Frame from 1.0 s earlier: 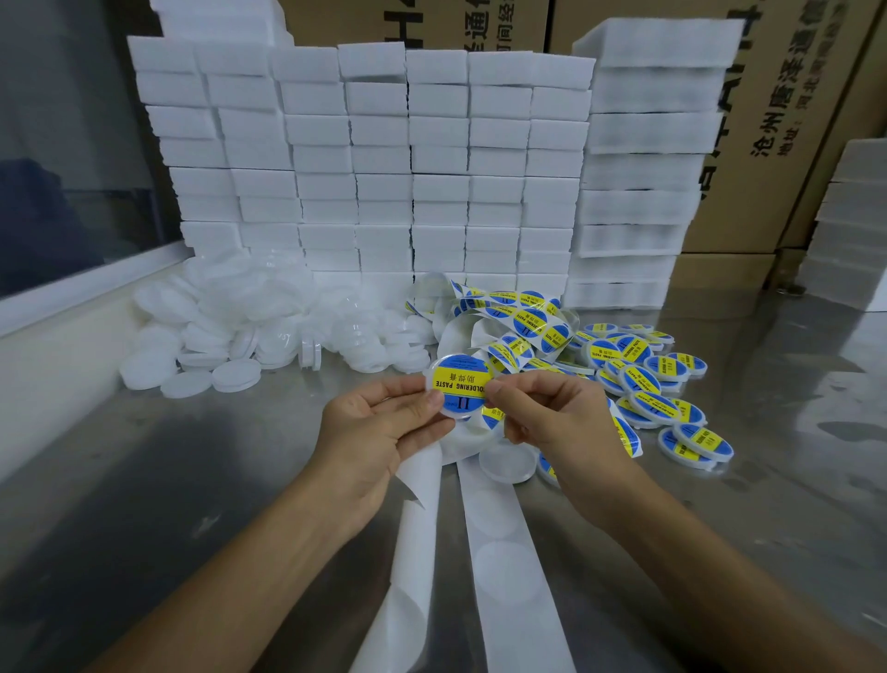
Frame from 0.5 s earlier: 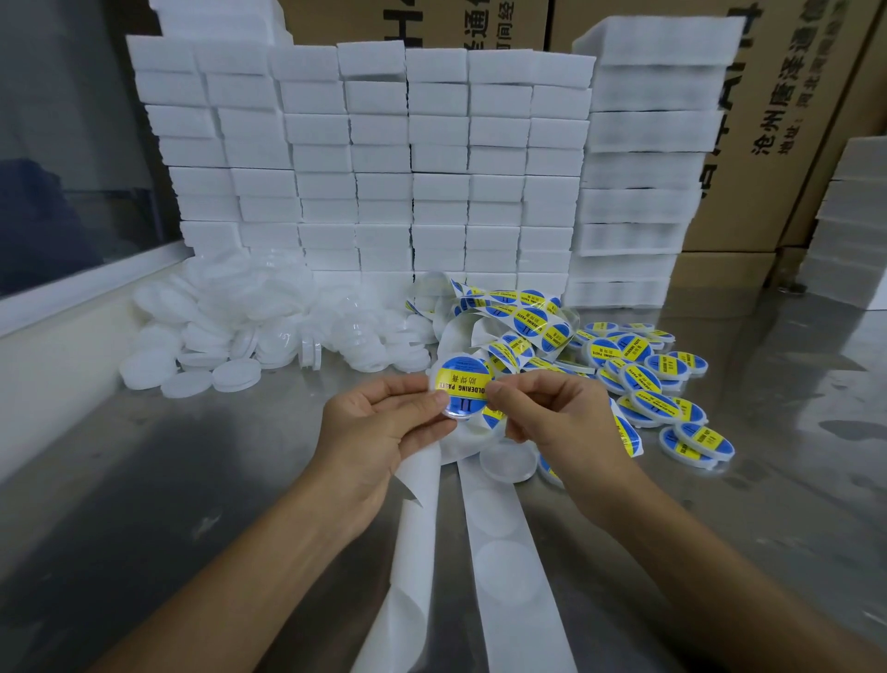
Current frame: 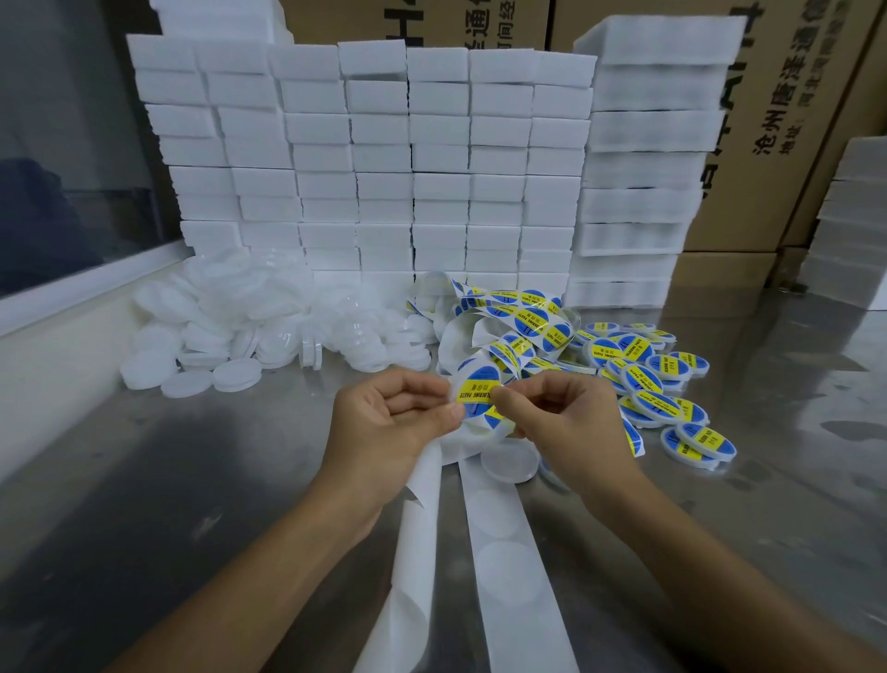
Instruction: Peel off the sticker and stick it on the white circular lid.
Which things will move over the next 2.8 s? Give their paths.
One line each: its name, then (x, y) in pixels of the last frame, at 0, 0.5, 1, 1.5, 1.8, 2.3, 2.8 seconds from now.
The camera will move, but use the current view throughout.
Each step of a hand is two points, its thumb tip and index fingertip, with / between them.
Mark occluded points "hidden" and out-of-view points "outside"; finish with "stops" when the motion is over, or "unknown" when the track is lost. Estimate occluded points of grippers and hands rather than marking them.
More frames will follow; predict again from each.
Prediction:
round blue and yellow sticker: (477, 391) (476, 381) (485, 384) (493, 413) (472, 401) (472, 409) (475, 409)
white circular plastic lid: (470, 391) (470, 383) (479, 388) (493, 411) (470, 402) (470, 410) (473, 410)
left hand: (463, 414)/(452, 391) (456, 400)/(447, 371) (470, 402)/(467, 365) (487, 411)/(491, 379) (450, 391)/(459, 378) (447, 393)/(454, 384) (453, 395)/(455, 391)
right hand: (493, 389)/(499, 406) (471, 396)/(482, 367) (477, 395)/(493, 381) (492, 381)/(520, 404) (490, 392)/(489, 382) (482, 390)/(488, 379) (459, 436)/(473, 387)

